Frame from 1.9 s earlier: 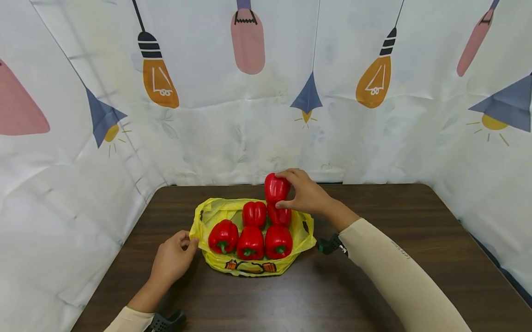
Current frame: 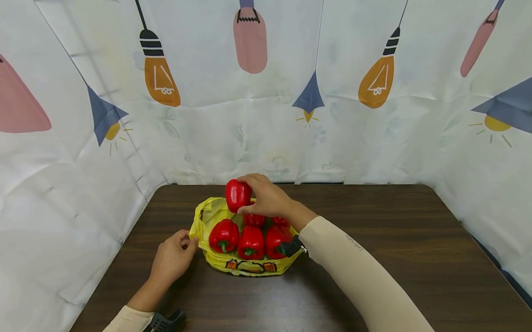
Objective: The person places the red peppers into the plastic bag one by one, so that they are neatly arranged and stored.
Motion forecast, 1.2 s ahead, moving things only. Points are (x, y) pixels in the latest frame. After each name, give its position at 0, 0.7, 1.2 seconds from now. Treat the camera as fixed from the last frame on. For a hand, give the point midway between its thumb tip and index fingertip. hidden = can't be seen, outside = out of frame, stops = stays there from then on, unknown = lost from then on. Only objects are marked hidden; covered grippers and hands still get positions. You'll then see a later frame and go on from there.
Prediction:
red bell pepper: (238, 196) (231, 198) (232, 207)

